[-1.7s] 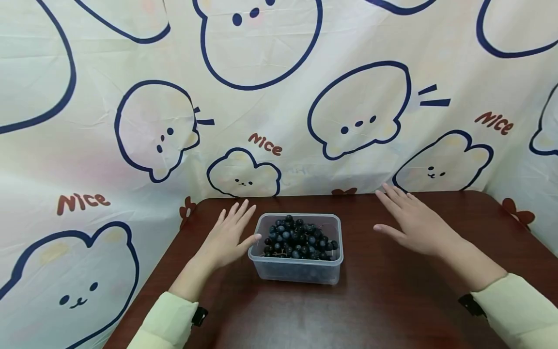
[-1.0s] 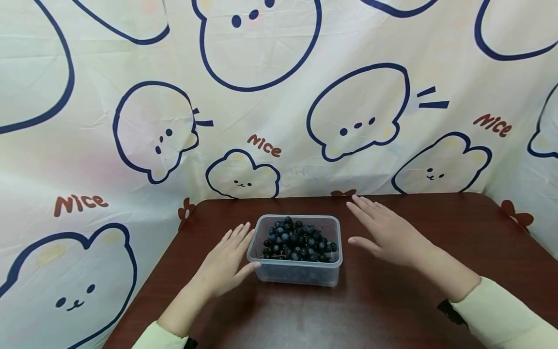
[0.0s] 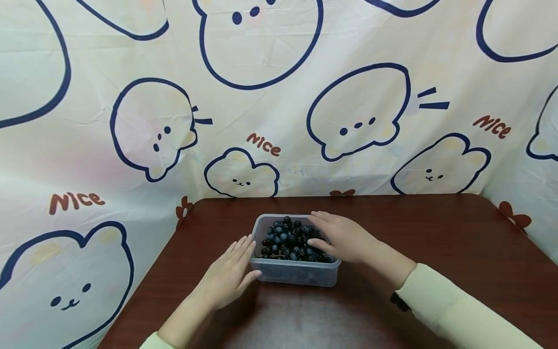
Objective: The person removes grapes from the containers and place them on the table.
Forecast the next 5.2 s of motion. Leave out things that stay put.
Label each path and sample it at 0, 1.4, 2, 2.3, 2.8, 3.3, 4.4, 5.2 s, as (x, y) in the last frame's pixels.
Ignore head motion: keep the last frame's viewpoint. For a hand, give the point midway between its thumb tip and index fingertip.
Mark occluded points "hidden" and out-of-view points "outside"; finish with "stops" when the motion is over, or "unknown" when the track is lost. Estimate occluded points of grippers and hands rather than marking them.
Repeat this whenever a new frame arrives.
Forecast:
right hand: (303, 230) (294, 238) (295, 245) (297, 244) (294, 240) (294, 232) (292, 219) (299, 214)

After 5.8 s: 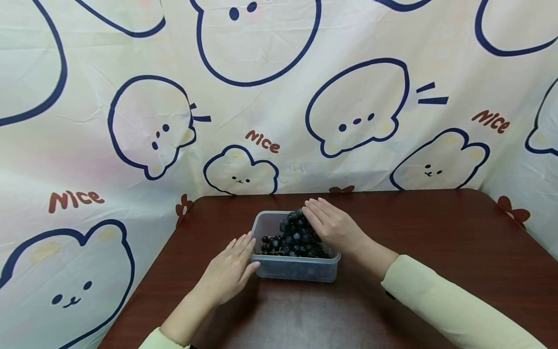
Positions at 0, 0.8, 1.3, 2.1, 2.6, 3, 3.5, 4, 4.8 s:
bunch of dark blue grapes: (300, 231) (307, 225) (314, 216) (339, 201) (353, 198) (360, 198) (360, 195) (356, 197) (356, 205)
right hand: (303, 211) (312, 203) (321, 195) (348, 181) (364, 181) (370, 180) (370, 181) (365, 186) (364, 196)

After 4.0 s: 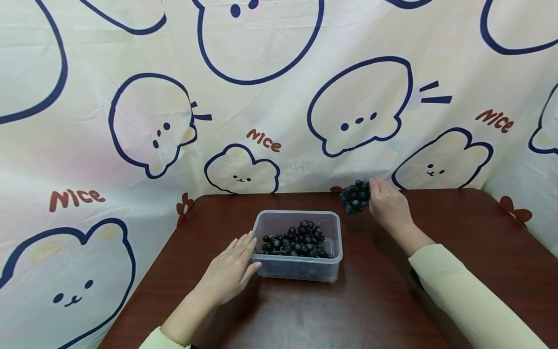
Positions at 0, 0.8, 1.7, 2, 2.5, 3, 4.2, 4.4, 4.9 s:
bunch of dark blue grapes: (357, 197) (357, 206) (363, 209) (365, 212) (365, 214) (366, 214) (364, 218) (363, 218) (372, 222)
right hand: (367, 186) (366, 196) (372, 203) (375, 208) (376, 209) (375, 211) (370, 213) (369, 214) (360, 204)

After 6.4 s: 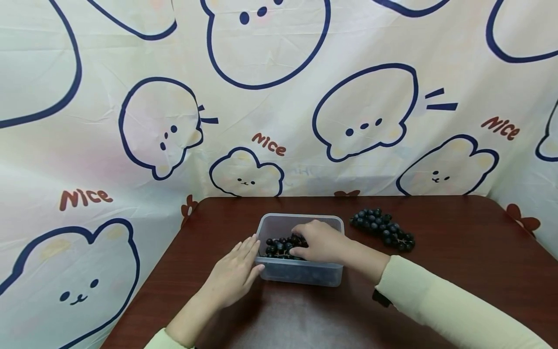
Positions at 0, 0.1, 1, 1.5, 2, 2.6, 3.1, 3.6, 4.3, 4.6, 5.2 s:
bunch of dark grapes with a long stem: (289, 253) (289, 253) (289, 252) (291, 252) (292, 251) (291, 250) (291, 247) (294, 243) (299, 236) (299, 234) (297, 229)
right hand: (285, 242) (283, 245) (284, 252) (286, 252) (284, 255) (288, 255) (293, 252) (296, 248) (297, 226) (298, 225) (297, 220)

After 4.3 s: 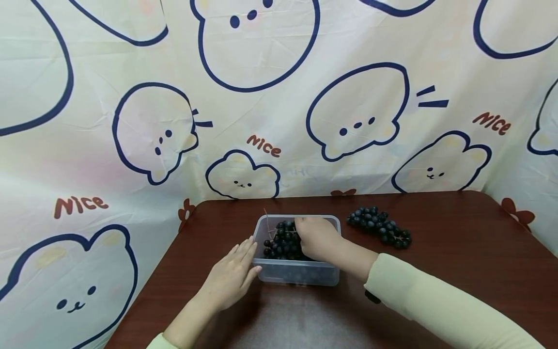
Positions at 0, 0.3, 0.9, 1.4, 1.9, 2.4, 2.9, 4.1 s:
bunch of dark grapes with a long stem: (290, 236) (291, 233) (289, 230) (291, 225) (298, 217) (308, 208) (331, 201) (391, 191)
right hand: (293, 226) (294, 225) (293, 220) (296, 214) (303, 206) (314, 196) (337, 191) (400, 184)

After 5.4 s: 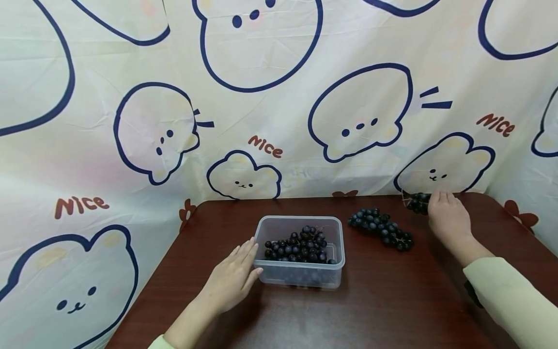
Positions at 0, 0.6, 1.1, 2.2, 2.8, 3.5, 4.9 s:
bunch of dark grapes with a long stem: (420, 203) (421, 211) (421, 217) (423, 221) (425, 222) (431, 224) (431, 224)
right hand: (432, 202) (428, 209) (429, 216) (431, 222) (434, 220) (425, 210) (343, 198)

